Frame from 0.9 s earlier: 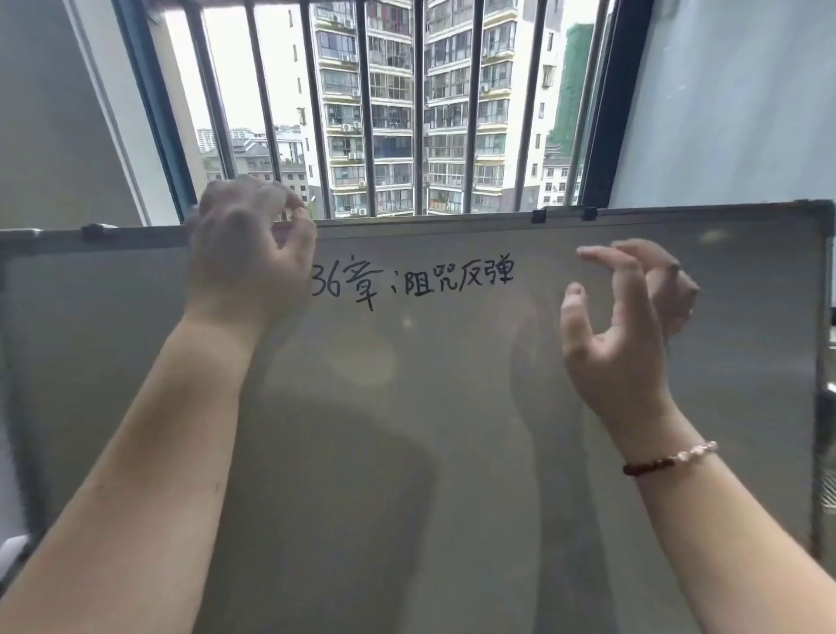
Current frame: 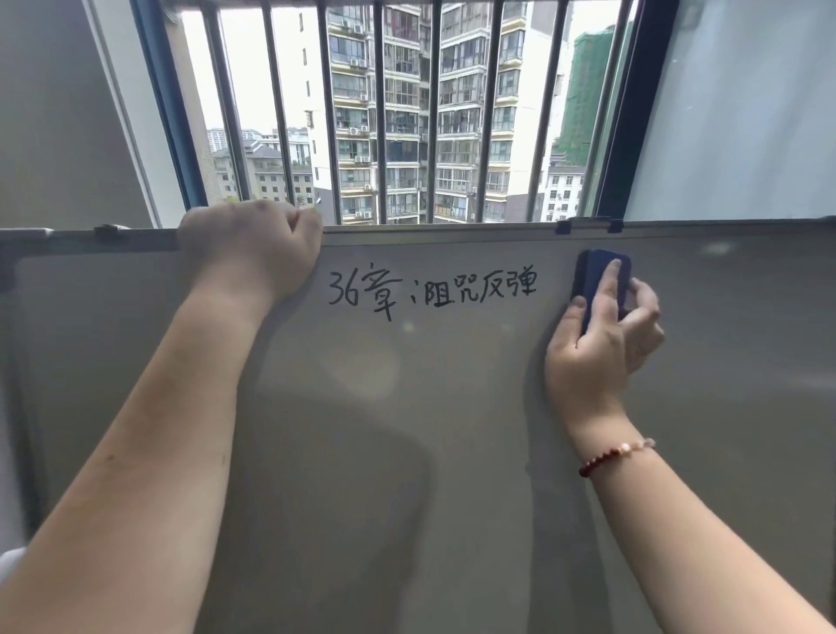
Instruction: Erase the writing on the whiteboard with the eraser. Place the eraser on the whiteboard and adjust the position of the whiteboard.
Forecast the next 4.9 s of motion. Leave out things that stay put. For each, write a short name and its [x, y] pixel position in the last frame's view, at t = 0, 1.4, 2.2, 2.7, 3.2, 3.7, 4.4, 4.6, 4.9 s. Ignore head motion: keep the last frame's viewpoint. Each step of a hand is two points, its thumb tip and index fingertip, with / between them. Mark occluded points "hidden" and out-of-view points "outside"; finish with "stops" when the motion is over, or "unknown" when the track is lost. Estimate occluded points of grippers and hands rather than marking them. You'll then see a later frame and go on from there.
dark blue eraser: [602, 293] [547, 326] [413, 350] [579, 353] [643, 273] stops
large framed whiteboard: [431, 438] [424, 430] [431, 441] [434, 436] [444, 437] [460, 419] [560, 383] [570, 378] [567, 380]
left hand: [302, 198]/[282, 255] [307, 204]/[294, 257] [314, 204]/[302, 258] [315, 209]/[300, 261] [323, 199]/[309, 247] [360, 290]/[334, 243] [476, 247]/[462, 201] [483, 246]/[469, 195] [466, 244]/[452, 190]
right hand: [581, 301]/[618, 263] [530, 344]/[560, 305] [414, 384]/[404, 338] [556, 362]/[574, 328] [546, 255]/[528, 193] [510, 277]/[519, 216] [583, 254]/[596, 218] [591, 250]/[607, 211] [578, 258]/[597, 216]

